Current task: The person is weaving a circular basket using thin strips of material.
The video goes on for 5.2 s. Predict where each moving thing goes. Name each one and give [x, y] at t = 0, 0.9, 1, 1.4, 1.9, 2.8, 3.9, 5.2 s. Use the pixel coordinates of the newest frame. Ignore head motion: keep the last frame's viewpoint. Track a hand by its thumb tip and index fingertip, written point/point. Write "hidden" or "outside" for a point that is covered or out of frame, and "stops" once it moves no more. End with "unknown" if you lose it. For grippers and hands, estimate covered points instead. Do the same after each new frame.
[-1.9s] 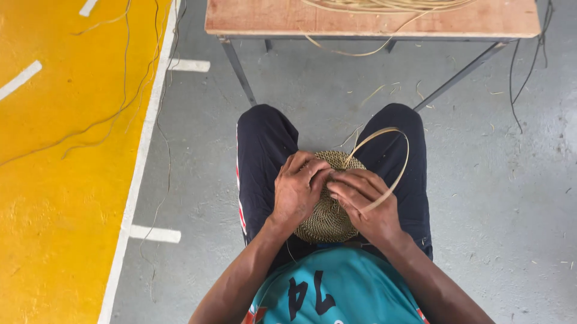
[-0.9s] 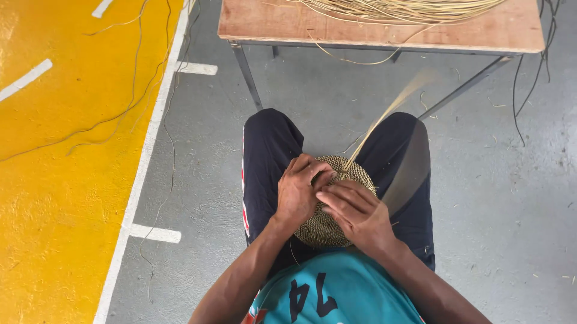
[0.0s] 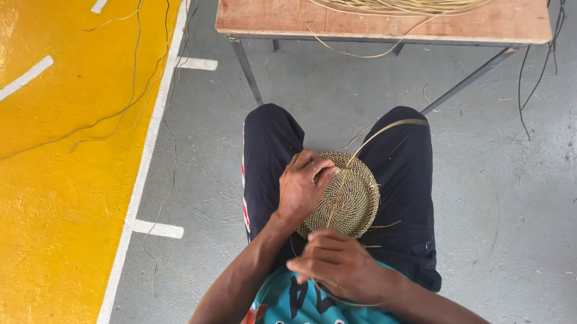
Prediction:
thin pale weaving strip: [397, 123] [367, 121] [383, 85] [389, 88] [341, 161] [389, 173] [383, 176] [348, 127]
right hand: [300, 284]/[292, 265] [352, 171]/[352, 167] [344, 177]/[341, 169] [326, 201]/[326, 195] [294, 289]/[283, 279] [359, 146]/[361, 141] [345, 165]/[346, 145] [317, 228]/[319, 200]

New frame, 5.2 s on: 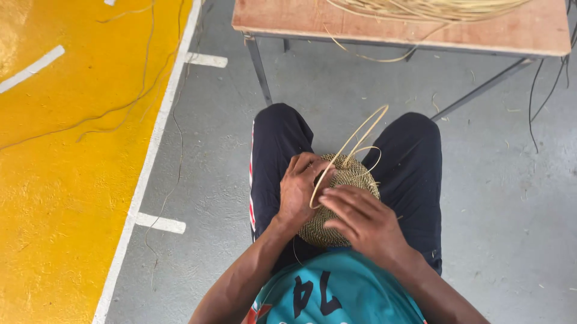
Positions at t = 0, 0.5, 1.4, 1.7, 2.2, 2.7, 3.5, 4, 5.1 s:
thin pale weaving strip: [356, 133] [400, 161] [321, 169] [316, 163] [412, 108] [460, 74] [368, 121] [362, 132] [376, 168]
right hand: [322, 232]/[325, 205] [357, 161]/[359, 155] [321, 245]/[315, 240] [315, 255]/[306, 248] [336, 200]/[335, 191] [344, 215]/[334, 205] [342, 175]/[343, 168] [343, 180]/[340, 176] [357, 156]/[354, 156]

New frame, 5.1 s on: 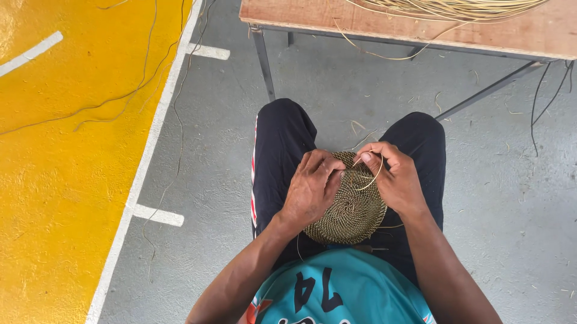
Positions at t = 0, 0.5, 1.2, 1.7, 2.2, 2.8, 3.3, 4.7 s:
thin pale weaving strip: [380, 168] [374, 168] [378, 167] [385, 163] [380, 167] [404, 133] [373, 133] [335, 190]
left hand: [341, 174]/[341, 167] [343, 175]/[343, 169] [346, 176]/[344, 170] [347, 178]/[345, 170] [348, 179]/[346, 171] [339, 174]/[340, 167] [336, 171]/[337, 167] [333, 169]/[327, 168]
right hand: [362, 155]/[359, 155] [358, 159]/[355, 160] [357, 167]/[355, 168] [362, 164]/[360, 167] [360, 169]/[360, 173] [348, 183]/[350, 178] [335, 218]/[331, 210] [304, 284]/[309, 279]

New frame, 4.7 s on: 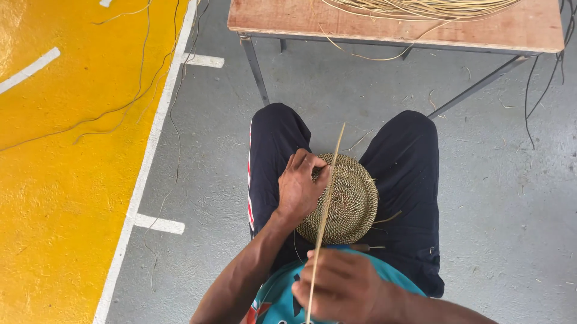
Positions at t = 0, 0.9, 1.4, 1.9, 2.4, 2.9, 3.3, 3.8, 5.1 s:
thin pale weaving strip: [329, 189] [377, 92] [383, 84] [318, 170] [388, 173] [385, 172] [393, 165] [384, 141] [334, 169]
left hand: [328, 169]/[322, 168] [328, 171]/[326, 163] [327, 168]/[324, 164] [331, 170]/[330, 159] [338, 172]/[333, 164] [337, 171]/[332, 166] [336, 172]/[331, 166] [333, 173]/[330, 167] [330, 168]/[318, 166]
right hand: [301, 283]/[306, 278] [342, 171]/[341, 165] [331, 192]/[328, 187] [339, 148]/[338, 137] [358, 155]/[356, 148] [351, 162]/[353, 152] [347, 164]/[349, 148] [341, 190]/[338, 183] [302, 310]/[297, 289]

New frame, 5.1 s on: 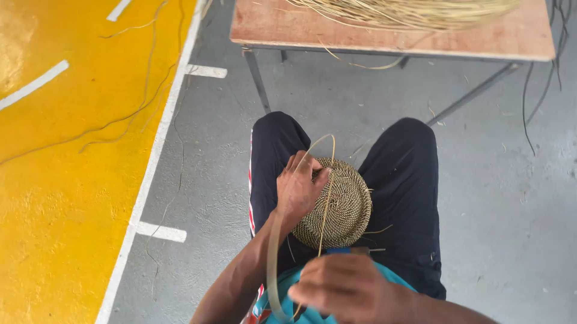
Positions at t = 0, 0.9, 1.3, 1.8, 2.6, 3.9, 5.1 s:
thin pale weaving strip: [330, 171] [368, 99] [393, 124] [441, 75] [345, 172] [385, 180] [374, 149]
left hand: [328, 171]/[316, 169] [325, 169]/[322, 165] [326, 168]/[323, 166] [325, 161]/[323, 155] [331, 168]/[327, 162] [336, 174]/[331, 168] [332, 172]/[328, 170]
right hand: [301, 310]/[296, 289] [323, 194]/[325, 189] [337, 171]/[338, 166] [329, 187]/[331, 166] [345, 151]/[344, 143] [346, 165]/[347, 160] [324, 211]/[322, 196]

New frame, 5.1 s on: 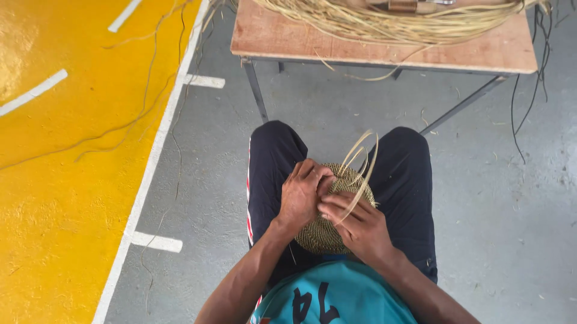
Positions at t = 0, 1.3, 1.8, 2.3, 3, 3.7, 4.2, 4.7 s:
thin pale weaving strip: [373, 157] [473, 112] [471, 175] [492, 195] [475, 186] [419, 164] [437, 88] [463, 122]
left hand: [333, 180]/[328, 177] [345, 186]/[340, 177] [342, 195]/[326, 191] [342, 191]/[324, 187] [337, 196]/[325, 189] [332, 185]/[327, 178] [325, 182]/[322, 178] [331, 194]/[331, 183]
right hand: [325, 218]/[323, 203] [354, 194]/[359, 183] [357, 191]/[365, 188] [357, 194]/[363, 189] [354, 193]/[362, 190] [352, 181]/[353, 177] [355, 179]/[360, 174] [352, 181]/[351, 184]

